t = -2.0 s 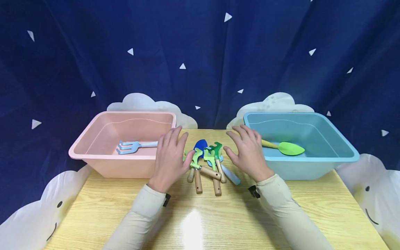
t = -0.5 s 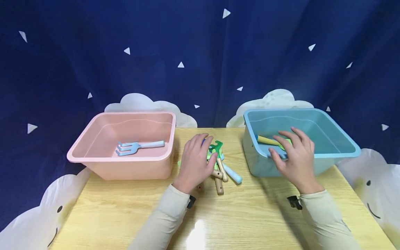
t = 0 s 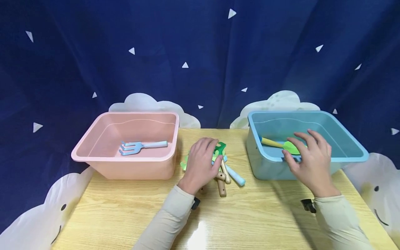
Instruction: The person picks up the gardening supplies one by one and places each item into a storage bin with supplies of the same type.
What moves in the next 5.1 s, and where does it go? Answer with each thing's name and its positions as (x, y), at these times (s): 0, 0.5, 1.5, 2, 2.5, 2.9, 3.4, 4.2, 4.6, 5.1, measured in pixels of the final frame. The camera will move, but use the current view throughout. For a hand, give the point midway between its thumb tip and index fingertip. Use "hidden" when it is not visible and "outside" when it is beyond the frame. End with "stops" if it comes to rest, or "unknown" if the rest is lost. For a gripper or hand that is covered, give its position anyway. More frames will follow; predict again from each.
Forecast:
left hand: (222, 148) (234, 152) (250, 153) (248, 154) (248, 161) (243, 162) (241, 163) (219, 165) (206, 172) (197, 174)
right hand: (287, 145) (296, 149) (307, 160) (306, 160) (310, 162) (304, 159) (300, 159) stops

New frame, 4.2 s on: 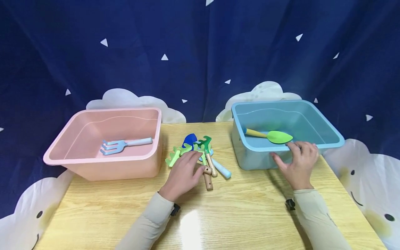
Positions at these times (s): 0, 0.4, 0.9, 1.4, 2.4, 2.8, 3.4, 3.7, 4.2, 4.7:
dark blue trowel with wooden handle: (187, 150) (187, 150) (187, 150) (188, 149) (195, 149) (196, 148) (194, 151) (196, 150) (194, 156) (193, 159)
light green rake with wooden handle: (188, 163) (188, 163) (188, 163) (195, 161) (202, 152) (202, 148) stops
light green rake with wooden handle: (186, 166) (186, 166) (186, 166) (193, 164) (196, 154) (196, 149) stops
dark green rake with pale wooden handle: (208, 156) (208, 156) (208, 156) (208, 156) (211, 151) (216, 151) stops
left hand: (205, 160) (191, 167) (183, 170) (189, 162) (192, 155) (194, 151) (193, 155) (196, 154) (186, 165) (186, 170)

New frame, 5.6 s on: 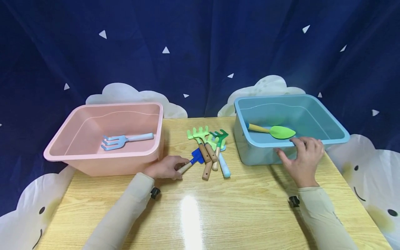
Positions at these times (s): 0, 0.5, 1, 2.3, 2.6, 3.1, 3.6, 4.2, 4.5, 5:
dark blue trowel with wooden handle: (195, 158) (194, 159) (196, 158) (201, 156) (202, 156) (202, 159) (211, 153) (211, 136) (211, 132) (214, 128)
left hand: (188, 170) (188, 170) (190, 169) (194, 164) (195, 163) (194, 167) (200, 162) (202, 151) (203, 148) (207, 142)

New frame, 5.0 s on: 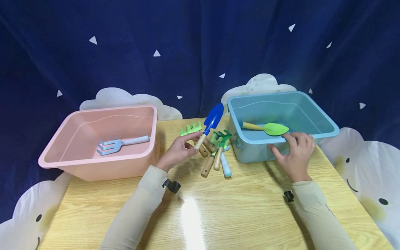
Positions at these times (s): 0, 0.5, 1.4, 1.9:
dark blue trowel with wooden handle: (208, 128) (212, 119) (224, 104) (239, 95)
left hand: (202, 142) (205, 134) (216, 117) (231, 108)

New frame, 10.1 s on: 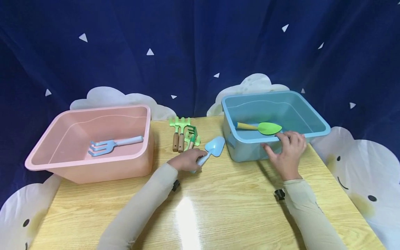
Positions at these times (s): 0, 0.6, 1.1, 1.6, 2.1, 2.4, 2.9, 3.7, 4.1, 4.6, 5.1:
light blue trowel: (208, 154) (206, 162) (206, 162) (206, 163) (204, 163) (203, 164) (203, 164) (205, 166) (203, 164) (197, 152) (192, 134)
left hand: (207, 162) (203, 168) (203, 169) (202, 171) (202, 168) (202, 168) (204, 170) (203, 170) (202, 168) (198, 158) (196, 141)

